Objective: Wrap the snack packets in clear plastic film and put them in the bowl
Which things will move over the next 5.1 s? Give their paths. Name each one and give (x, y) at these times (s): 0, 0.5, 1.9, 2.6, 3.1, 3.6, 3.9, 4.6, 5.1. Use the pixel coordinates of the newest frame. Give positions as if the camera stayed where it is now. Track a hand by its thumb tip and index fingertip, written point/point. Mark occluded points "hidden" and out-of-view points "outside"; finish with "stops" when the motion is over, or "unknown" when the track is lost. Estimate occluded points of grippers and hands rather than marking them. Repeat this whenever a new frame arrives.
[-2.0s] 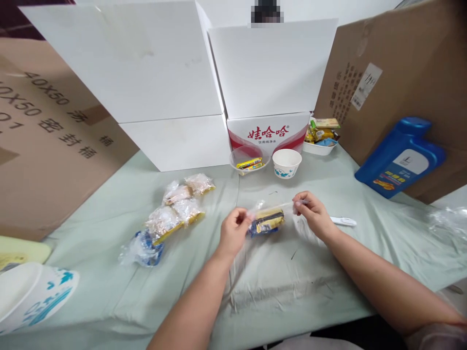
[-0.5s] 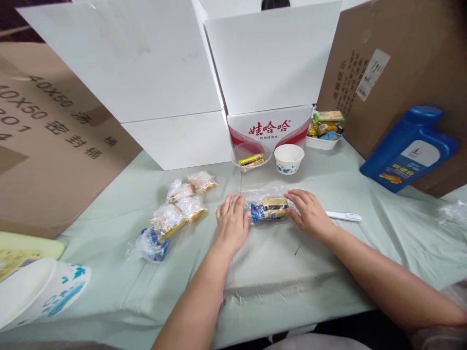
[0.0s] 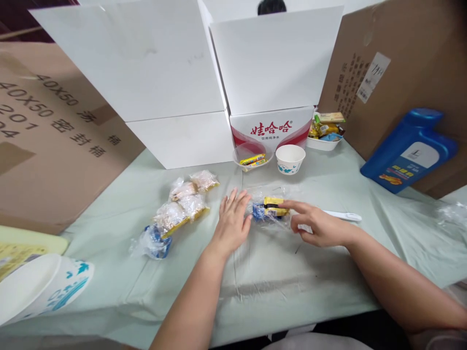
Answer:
blue and yellow snack packets: (269, 209) (269, 212) (257, 159) stops
clear plastic film sheet: (269, 207) (265, 223) (257, 226) (272, 227) (276, 240) (271, 228) (266, 221) (270, 223) (269, 223)
left hand: (248, 217)/(255, 200) (252, 229)/(253, 234) (274, 271)/(282, 245) (267, 292)/(264, 264) (243, 249)/(245, 243) (241, 233)/(244, 220) (235, 219)/(235, 218) (241, 217)/(236, 207) (233, 212)/(233, 205)
right hand: (304, 232)/(297, 237) (274, 220)/(267, 208) (268, 281)/(237, 245) (312, 258)/(302, 247) (311, 235)/(314, 232) (303, 216)/(300, 209) (302, 213)/(300, 206) (307, 210)/(305, 203) (308, 211)/(297, 205)

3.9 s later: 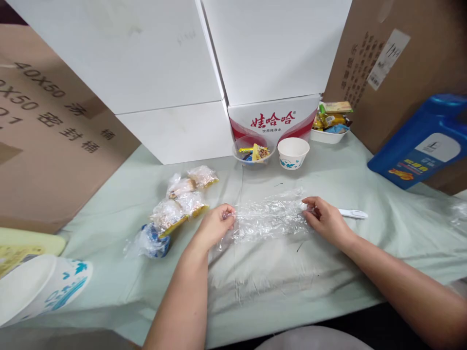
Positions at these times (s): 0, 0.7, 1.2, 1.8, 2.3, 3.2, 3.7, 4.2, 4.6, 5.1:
clear plastic film sheet: (267, 220) (272, 222) (271, 221) (270, 219) (275, 214) (282, 215) (278, 214) (278, 210) (278, 221) (279, 220)
left hand: (235, 217)/(235, 216) (241, 216)/(236, 205) (233, 210)/(233, 202) (232, 208)/(230, 211) unknown
right hand: (306, 211)/(303, 204) (311, 208)/(309, 201) (312, 209)/(301, 203) (313, 211)/(303, 197) (323, 207)/(313, 196) (328, 205)/(319, 194) (324, 228)/(319, 230) (329, 218)/(323, 218) (320, 213)/(319, 216) (321, 211)/(321, 204)

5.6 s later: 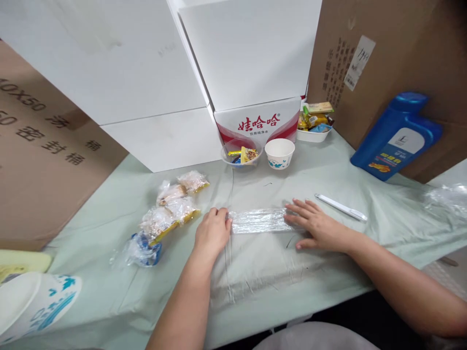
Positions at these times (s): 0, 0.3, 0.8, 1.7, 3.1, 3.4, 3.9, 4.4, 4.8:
clear plastic film sheet: (261, 221) (264, 225) (273, 232) (266, 216) (264, 218) (265, 223) (258, 218) (264, 221) (265, 217)
left hand: (228, 218)/(228, 214) (264, 235)/(268, 227) (281, 250)/(285, 254) (274, 253)/(273, 252) (265, 256)/(277, 250) (250, 226)/(261, 221) (251, 228)/(256, 226) (249, 234)/(263, 232) (249, 233)/(261, 230)
right hand: (295, 245)/(284, 217) (310, 231)/(307, 233) (325, 268)/(307, 264) (259, 200)/(257, 193) (267, 208)/(259, 204) (265, 210)/(258, 205) (272, 247)/(270, 241) (277, 229)/(272, 233) (270, 206)/(270, 208)

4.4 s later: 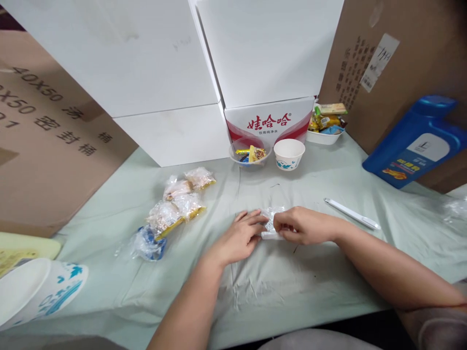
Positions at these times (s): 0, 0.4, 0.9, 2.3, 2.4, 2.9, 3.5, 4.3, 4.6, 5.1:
yellow cake packet: (200, 179) (200, 179) (200, 179) (200, 179) (199, 178) (222, 189) (268, 212) (269, 211) (270, 219) (268, 213)
clear plastic film sheet: (198, 177) (198, 177) (198, 177) (198, 177) (198, 177) (221, 187) (269, 207) (269, 207) (270, 216) (272, 207)
white utility knife: (352, 214) (352, 214) (352, 214) hidden hidden hidden (338, 204) (349, 210) stops
left hand: (255, 236)/(269, 235) (255, 235)/(267, 232) (260, 231)/(272, 228) (252, 224)/(254, 216) (252, 224)/(254, 215) (245, 215)/(250, 214) (256, 220)/(264, 211) (257, 221)/(264, 213) (262, 225)/(269, 214) (252, 213)/(252, 213)
right hand: (285, 233)/(279, 237) (278, 208)/(277, 210) (279, 206)/(279, 204) (216, 166)/(215, 159) (202, 183)/(201, 167) (230, 193)/(224, 186) (338, 202)/(332, 196) (306, 201)/(303, 195) (283, 221)/(275, 214) (299, 207)/(300, 208)

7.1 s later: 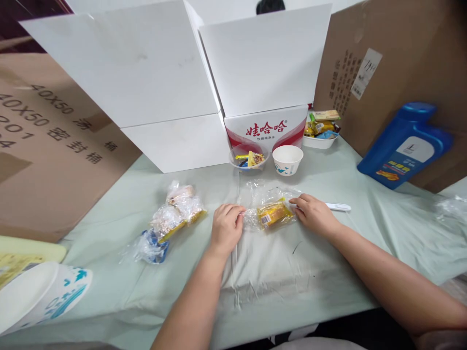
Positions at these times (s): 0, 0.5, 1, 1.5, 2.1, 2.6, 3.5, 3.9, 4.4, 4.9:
yellow cake packet: (274, 214) (267, 226) (267, 226) (264, 231) (277, 224) (297, 201) (248, 152) stops
clear plastic film sheet: (269, 206) (269, 218) (268, 225) (269, 225) (278, 227) (269, 228) (258, 226) (280, 247) (283, 257) (279, 256)
left hand: (240, 213)/(246, 212) (233, 214)/(239, 214) (233, 228)/(243, 233) (242, 234)/(250, 239) (258, 234)/(264, 229) (265, 260)/(256, 217) (272, 261)/(289, 241) (280, 267)/(288, 250) (256, 240)/(255, 218) (258, 241)/(255, 218)
right hand: (296, 207)/(290, 203) (301, 253)/(302, 250) (298, 243)/(294, 244) (274, 237)/(262, 225) (285, 231)/(276, 214) (299, 207)/(299, 197) (254, 218)/(252, 220) (294, 249)/(286, 221) (310, 245)/(306, 210) (297, 221)/(296, 206)

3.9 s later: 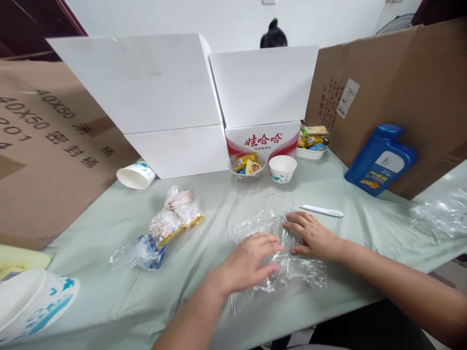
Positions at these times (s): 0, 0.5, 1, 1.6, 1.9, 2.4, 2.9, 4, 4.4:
clear plastic film sheet: (277, 250) (279, 260) (276, 260) (269, 251) (270, 252) (272, 256) (274, 260) (277, 251) (278, 238)
left hand: (278, 268)/(285, 251) (254, 244)/(253, 223) (255, 245)/(253, 223) (236, 219)/(232, 210) (237, 221)/(233, 211) (235, 218)/(236, 217) (258, 240)/(259, 225) (260, 257)/(253, 259) (265, 296)/(270, 257)
right hand: (290, 252)/(282, 225) (304, 248)/(301, 215) (292, 225)/(291, 211) (282, 230)/(289, 207) (284, 233)/(290, 209) (295, 207)/(295, 202) (294, 207)/(293, 204) (296, 215)/(292, 208) (326, 286)/(311, 270)

